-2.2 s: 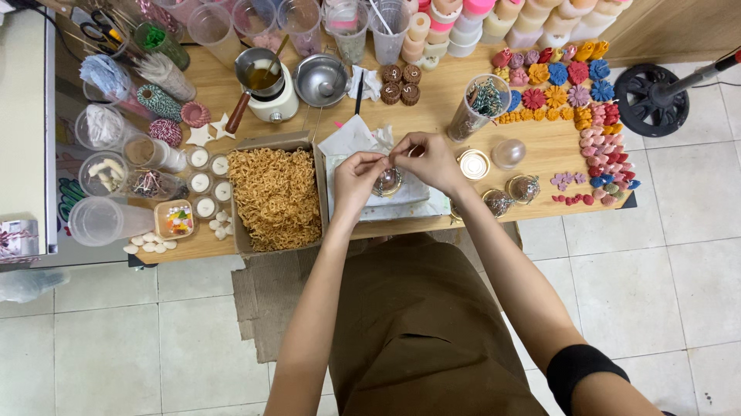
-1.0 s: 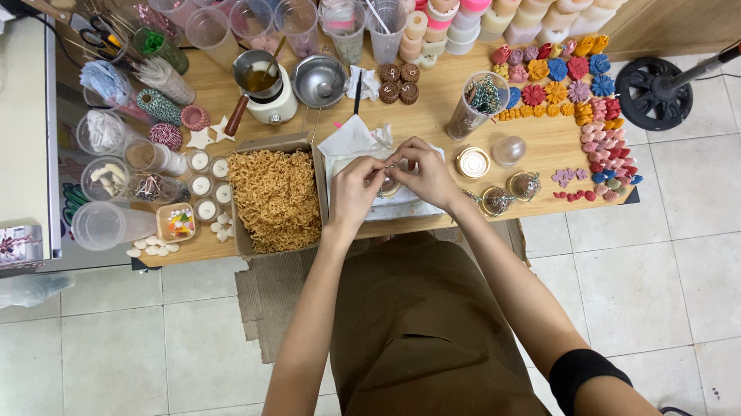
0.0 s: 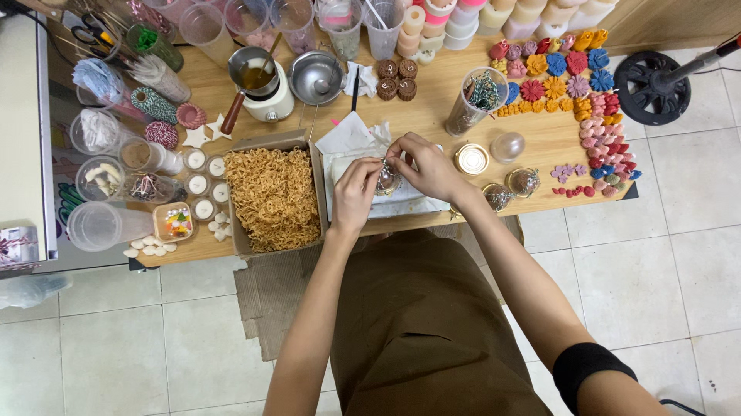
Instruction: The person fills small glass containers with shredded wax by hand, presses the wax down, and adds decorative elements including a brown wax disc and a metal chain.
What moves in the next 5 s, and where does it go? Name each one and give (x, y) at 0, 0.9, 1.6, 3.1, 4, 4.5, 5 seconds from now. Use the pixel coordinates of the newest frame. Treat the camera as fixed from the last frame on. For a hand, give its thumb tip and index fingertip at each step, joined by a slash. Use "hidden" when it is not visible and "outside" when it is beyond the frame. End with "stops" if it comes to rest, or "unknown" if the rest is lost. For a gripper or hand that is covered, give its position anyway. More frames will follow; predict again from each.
right hand: (390, 161)/(393, 156) (402, 165)/(403, 157) (403, 165)/(410, 161) (394, 168)/(391, 150) (385, 175)/(382, 160) (386, 171)/(381, 160) (383, 168)/(383, 161)

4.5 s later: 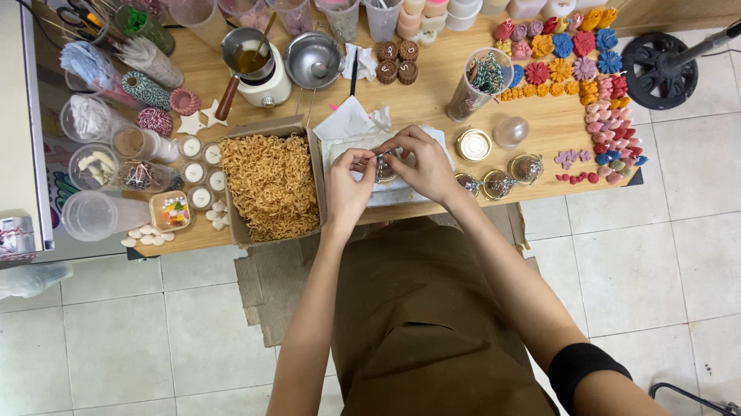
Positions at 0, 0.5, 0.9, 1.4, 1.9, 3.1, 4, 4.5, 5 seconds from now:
left hand: (375, 160)/(371, 157) (371, 159)/(374, 157) (374, 157)/(377, 157) (380, 159)/(377, 154) (375, 155)/(372, 154) (373, 172)/(362, 154) (387, 178)/(386, 155) (393, 189)/(366, 140) (395, 215)/(366, 163)
right hand: (389, 160)/(384, 148) (386, 156)/(386, 149) (386, 154)/(388, 148) (386, 153)/(388, 147) (385, 154)/(387, 148) (400, 150)/(399, 143) (406, 179)/(407, 166) (405, 194)/(416, 159) (398, 190)/(381, 132)

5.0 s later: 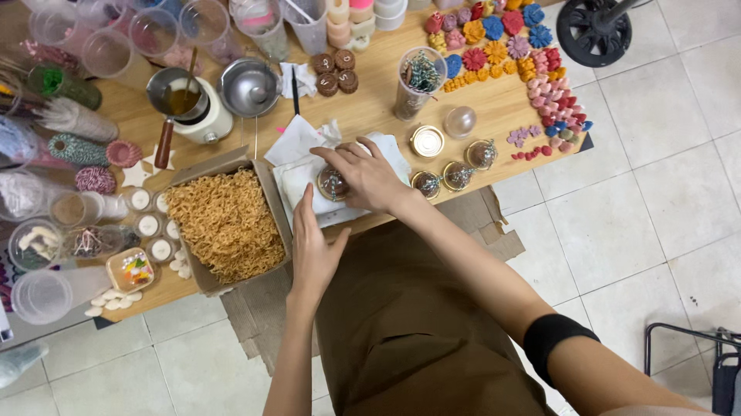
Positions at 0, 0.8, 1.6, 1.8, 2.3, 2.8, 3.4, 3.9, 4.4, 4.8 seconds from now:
empty clear plastic dome: (461, 121) (461, 121) (461, 121) (461, 121) (452, 111) (477, 98) (480, 107) stops
stack of round gold bases: (427, 141) (427, 141) (427, 141) (427, 141) (427, 141) (427, 141) (412, 143) (412, 135) (331, 103) (354, 113)
left hand: (348, 229)/(306, 183) (359, 246)/(328, 208) (357, 245)/(329, 206) (356, 244)/(329, 207) (358, 239)/(332, 208) (214, 242)/(213, 176) (122, 254)/(118, 152) (236, 189)/(189, 148) (300, 246)/(279, 234) (305, 247)/(284, 235)
right hand: (348, 202)/(316, 149) (483, 172)/(464, 137) (471, 176)/(481, 138) (479, 157)/(481, 113) (438, 122)/(459, 82) (433, 124)/(459, 90) (396, 152)/(434, 128) (398, 154)/(429, 119) (326, 124)/(346, 76) (348, 133)/(360, 85)

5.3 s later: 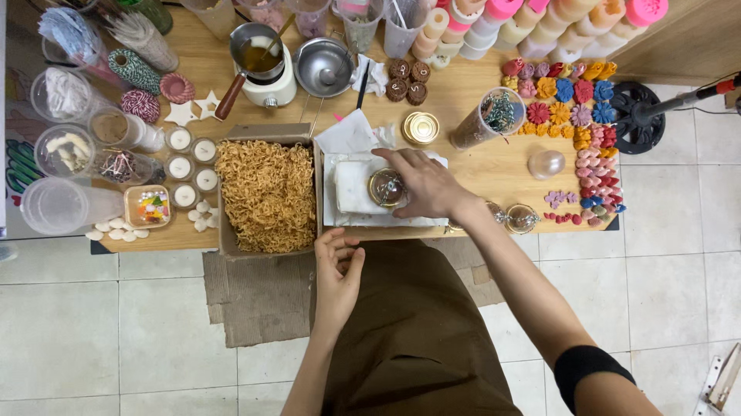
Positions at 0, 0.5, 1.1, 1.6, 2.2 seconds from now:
brown candle in clear dome with gold base and twine: (388, 187) (393, 187) (480, 191) (459, 180) (458, 177)
left hand: (361, 251)/(343, 231) (358, 263)/(341, 243) (371, 268)/(357, 246) (377, 267)/(360, 244) (374, 258)/(360, 238)
right hand: (400, 216)/(379, 150) (401, 209)/(388, 154) (475, 207)/(490, 166) (450, 191)/(474, 159) (442, 172)/(447, 149)

